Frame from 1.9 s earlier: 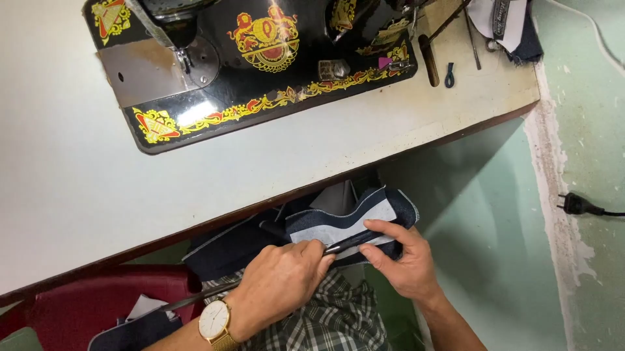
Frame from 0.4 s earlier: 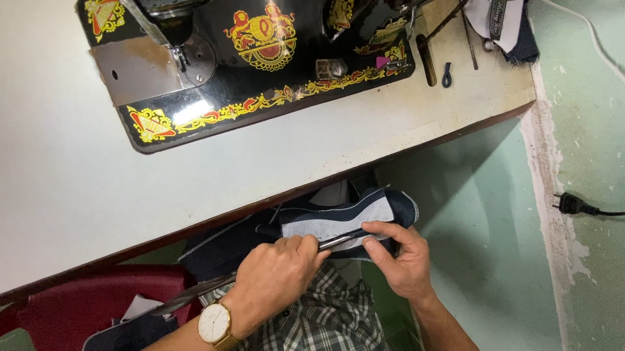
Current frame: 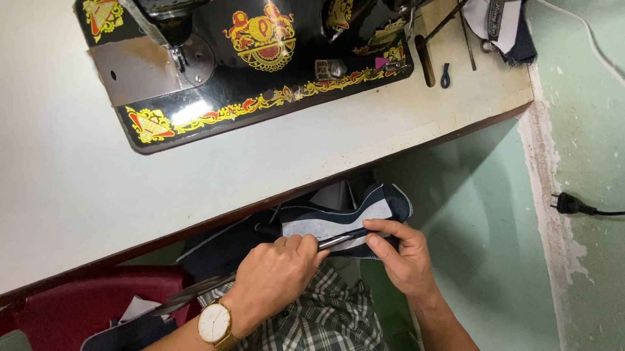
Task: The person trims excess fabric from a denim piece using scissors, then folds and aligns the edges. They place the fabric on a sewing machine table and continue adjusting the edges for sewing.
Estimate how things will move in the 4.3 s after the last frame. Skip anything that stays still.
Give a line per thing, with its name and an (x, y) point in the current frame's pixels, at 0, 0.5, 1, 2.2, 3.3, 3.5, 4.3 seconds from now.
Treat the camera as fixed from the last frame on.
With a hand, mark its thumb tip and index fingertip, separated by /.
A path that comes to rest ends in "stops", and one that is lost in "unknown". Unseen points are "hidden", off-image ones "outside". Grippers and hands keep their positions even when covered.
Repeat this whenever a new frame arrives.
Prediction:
large metal tailor's scissors: (262, 269) (263, 268) (262, 267) (255, 262) (255, 263) (260, 262) (285, 249)
dark denim piece with white interfacing: (320, 225) (319, 223) (317, 223) (316, 219) (312, 217) (315, 217) (305, 228)
left hand: (327, 254)/(302, 258) (329, 255)/(304, 260) (328, 253)/(302, 256) (319, 244)/(304, 240) (330, 247)/(299, 254) (331, 248)/(302, 247) (347, 228)/(329, 235)
right hand: (370, 239)/(364, 225) (362, 243)/(360, 218) (359, 247)/(364, 216) (355, 240)/(368, 215) (348, 244)/(360, 220) (350, 241)/(360, 218) (342, 245)/(355, 208)

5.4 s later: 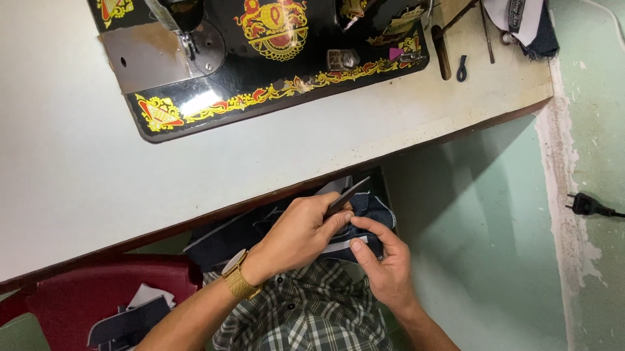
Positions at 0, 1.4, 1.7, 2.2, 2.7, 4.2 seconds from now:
large metal tailor's scissors: (293, 237) (287, 265) (286, 263) (286, 264) (284, 264) (302, 237)
dark denim piece with white interfacing: (322, 226) (332, 212) (332, 212) (331, 214) (330, 214) (326, 226)
left hand: (350, 213)/(341, 224) (338, 239)/(332, 237) (339, 239)/(331, 235) (347, 239)/(331, 252) (352, 242)/(329, 255) (351, 217)/(332, 233)
right hand: (355, 242)/(352, 221) (379, 240)/(391, 217) (379, 238)/(391, 216) (376, 241)/(386, 215) (377, 243)/(387, 220) (362, 245)/(372, 228)

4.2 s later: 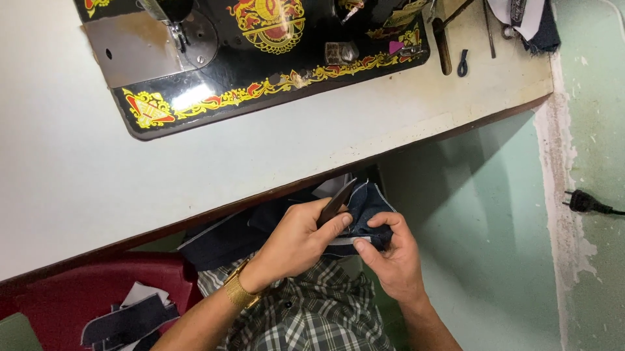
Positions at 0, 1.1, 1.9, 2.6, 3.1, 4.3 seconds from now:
large metal tailor's scissors: (298, 237) (278, 245) (253, 258) (252, 255) (249, 251) (246, 248)
left hand: (349, 216)/(329, 232) (333, 229)/(320, 225) (304, 238)/(309, 229) (329, 247)/(301, 253) (330, 247)/(298, 250) (321, 235)/(301, 222)
right hand: (359, 244)/(369, 226) (365, 238)/(365, 215) (364, 239)/(357, 216) (360, 243)/(348, 222) (359, 241)/(347, 220) (365, 230)/(345, 215)

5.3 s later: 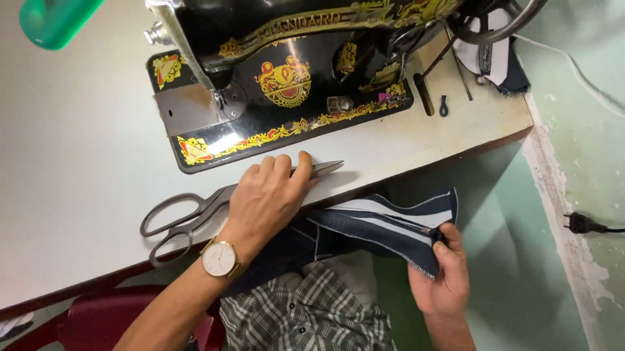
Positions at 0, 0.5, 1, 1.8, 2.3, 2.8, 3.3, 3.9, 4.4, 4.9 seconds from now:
large metal tailor's scissors: (234, 193) (235, 166) stops
dark denim piece with white interfacing: (356, 226) (366, 231) (340, 256) (335, 260) (332, 258) (340, 255) (332, 242) (353, 245) (347, 247) (334, 237)
left hand: (318, 178)/(300, 156) (308, 187)/(305, 159) (330, 233)/(337, 237) (344, 265)/(358, 256) (342, 247)/(348, 232) (340, 264)/(360, 257) (336, 240)/(338, 220) (351, 260)/(354, 248) (338, 270)/(353, 263) (338, 247)/(344, 236)
right hand: (439, 246)/(443, 227) (432, 259)/(433, 225) (403, 260)/(380, 238) (421, 225)/(360, 235) (423, 228)/(368, 242) (423, 217)/(368, 229) (402, 222)/(363, 210) (427, 240)/(447, 225) (416, 248)/(375, 222) (368, 261)/(383, 248)

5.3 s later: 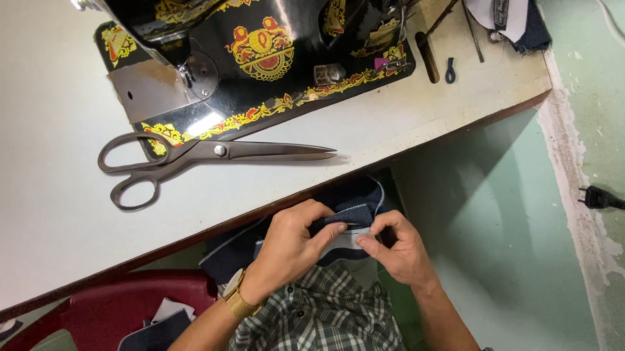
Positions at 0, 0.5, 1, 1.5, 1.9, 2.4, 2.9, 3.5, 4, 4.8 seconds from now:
large metal tailor's scissors: (211, 152) (211, 152) (211, 152) (211, 152) (211, 152) (211, 152) (211, 152) (214, 154) (235, 239) (252, 269)
left hand: (344, 226)/(333, 222) (343, 226)/(343, 223) (346, 224)/(345, 209) (347, 219)/(345, 205) (350, 240)/(354, 225) (351, 235)/(361, 224) (358, 253)/(365, 234) (256, 159)/(281, 134) (290, 221)/(298, 199) (304, 242)/(296, 240)
right hand: (362, 240)/(372, 235) (363, 242)/(354, 234) (364, 241)/(359, 225) (360, 241)/(352, 224) (371, 232)/(371, 209) (369, 240)/(365, 219) (370, 222)/(373, 219) (370, 217)/(378, 214) (372, 217)/(378, 212) (371, 223)/(378, 213)

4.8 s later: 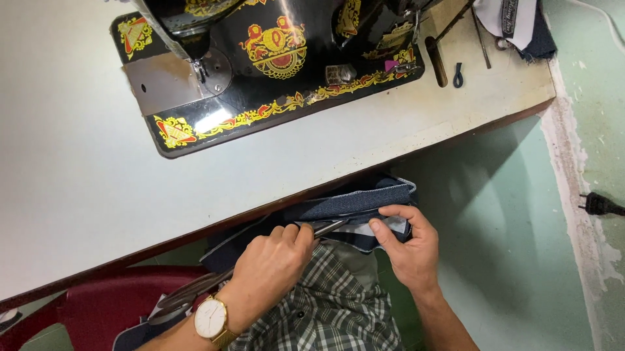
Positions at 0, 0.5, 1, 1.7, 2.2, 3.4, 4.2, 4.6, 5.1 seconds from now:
large metal tailor's scissors: (256, 265) (270, 262) (275, 256) (274, 253) (264, 255) (269, 253) (282, 251) (286, 245) (290, 250)
left hand: (308, 240)/(300, 238) (335, 248)/(312, 254) (335, 248)/(310, 252) (334, 246)/(310, 250) (326, 236)/(305, 244) (334, 240)/(307, 248) (337, 233)/(326, 219) (338, 226)/(328, 229) (336, 231)/(329, 214)
right hand: (375, 223)/(382, 213) (367, 238)/(373, 224) (367, 242)/(381, 222) (357, 245)/(373, 225) (357, 236)/(369, 222) (366, 233)/(370, 223) (369, 235)/(380, 231) (370, 237)/(374, 226) (374, 233)/(381, 221)

